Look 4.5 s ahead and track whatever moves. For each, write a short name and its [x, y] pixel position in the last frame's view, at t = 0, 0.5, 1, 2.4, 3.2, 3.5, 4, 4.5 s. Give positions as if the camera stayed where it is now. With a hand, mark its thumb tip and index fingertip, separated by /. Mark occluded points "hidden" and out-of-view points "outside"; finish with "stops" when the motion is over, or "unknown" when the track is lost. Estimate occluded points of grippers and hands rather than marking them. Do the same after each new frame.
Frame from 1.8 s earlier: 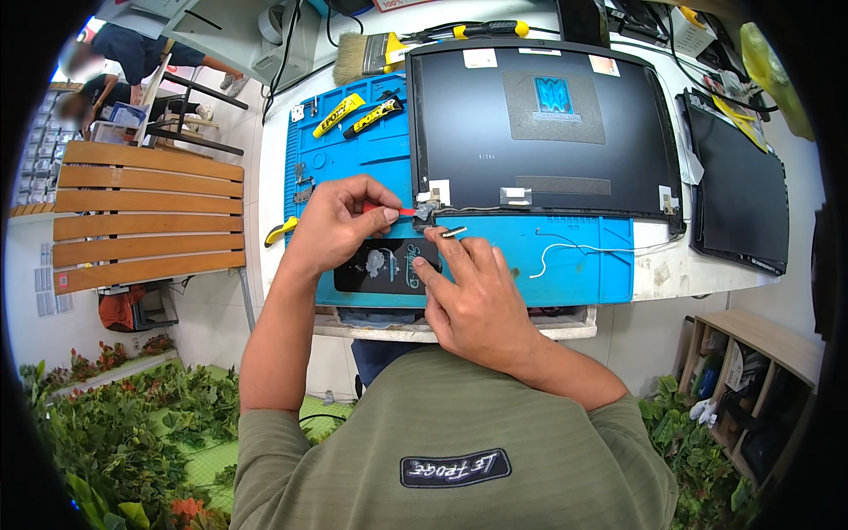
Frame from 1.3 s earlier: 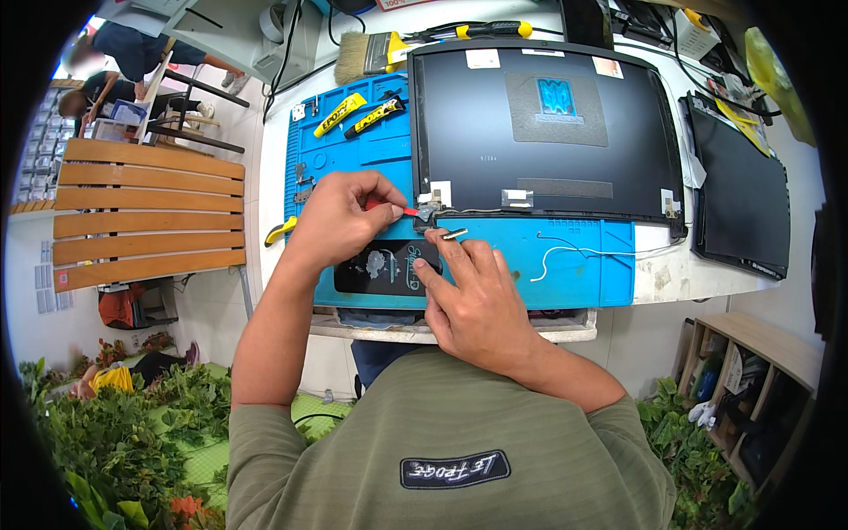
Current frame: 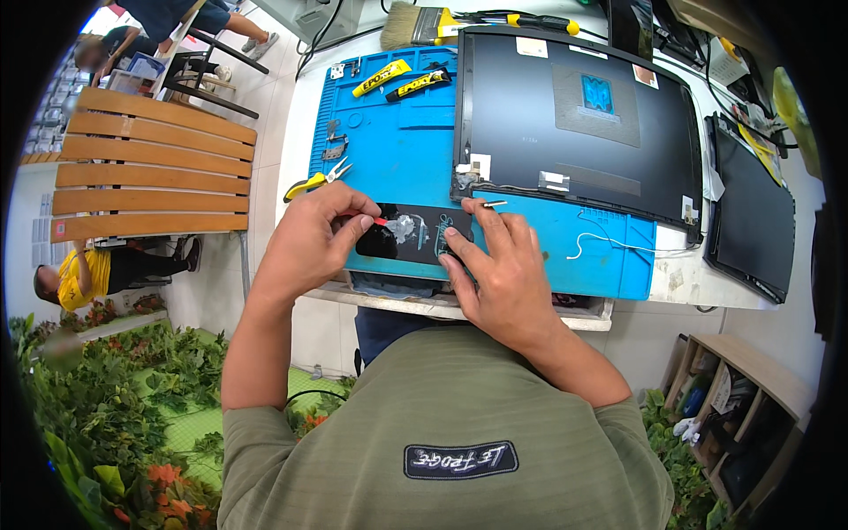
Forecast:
small red plastic spatula: [378, 221] [390, 228] [365, 220] [393, 189] [439, 175] [438, 175] [442, 177] [436, 169]
left hand: [365, 221]/[368, 213] [376, 223]/[380, 219] [353, 215]/[358, 208] [376, 190]/[383, 176] [428, 178]/[433, 168] [427, 176]/[433, 166] stops

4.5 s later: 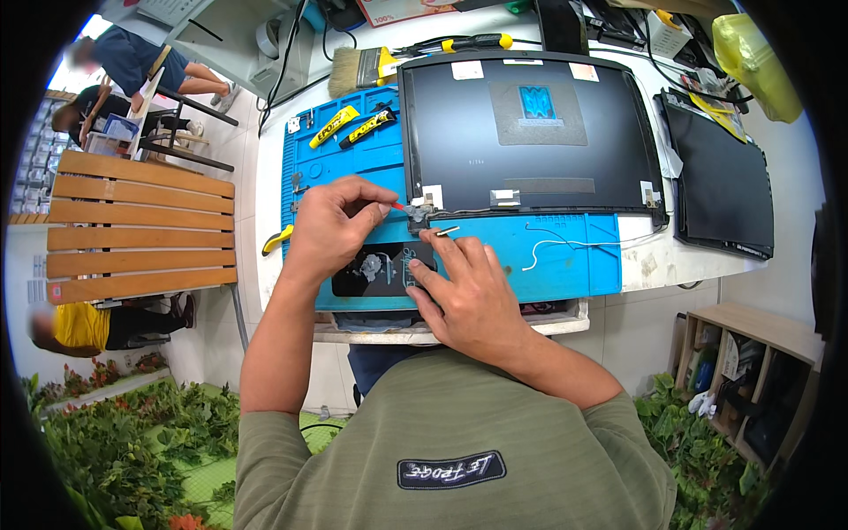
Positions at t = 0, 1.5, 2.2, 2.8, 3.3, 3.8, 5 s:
small red plastic spatula: [396, 205] [418, 197] [417, 193] [399, 202] [415, 199] [417, 202] [403, 220]
left hand: [386, 210]/[394, 200] [405, 191]/[414, 191] [405, 189]/[418, 187] [387, 203]/[392, 194] [406, 199]/[414, 189] [403, 206]/[413, 193] [392, 228]/[392, 223]

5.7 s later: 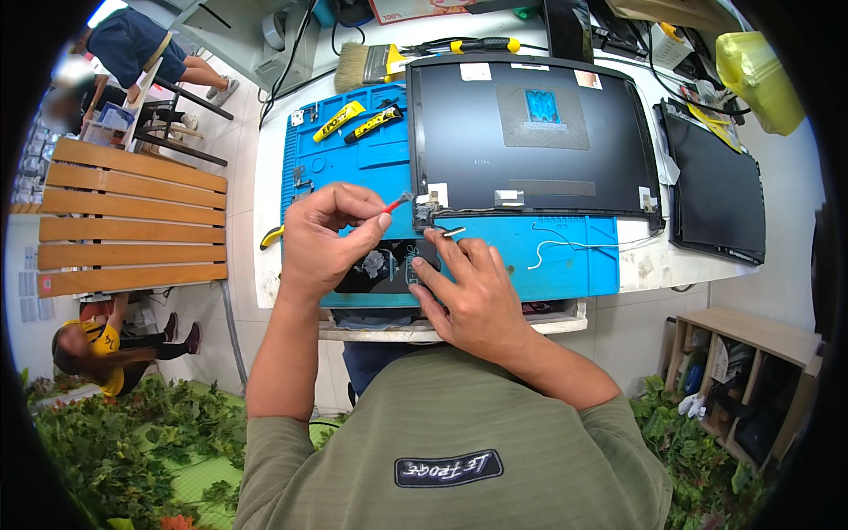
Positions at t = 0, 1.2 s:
small red plastic spatula: [392, 207] [352, 275]
left hand: [386, 219]/[375, 216] [290, 192]/[291, 176]
right hand: [422, 292]/[421, 263] [435, 280]/[432, 263]

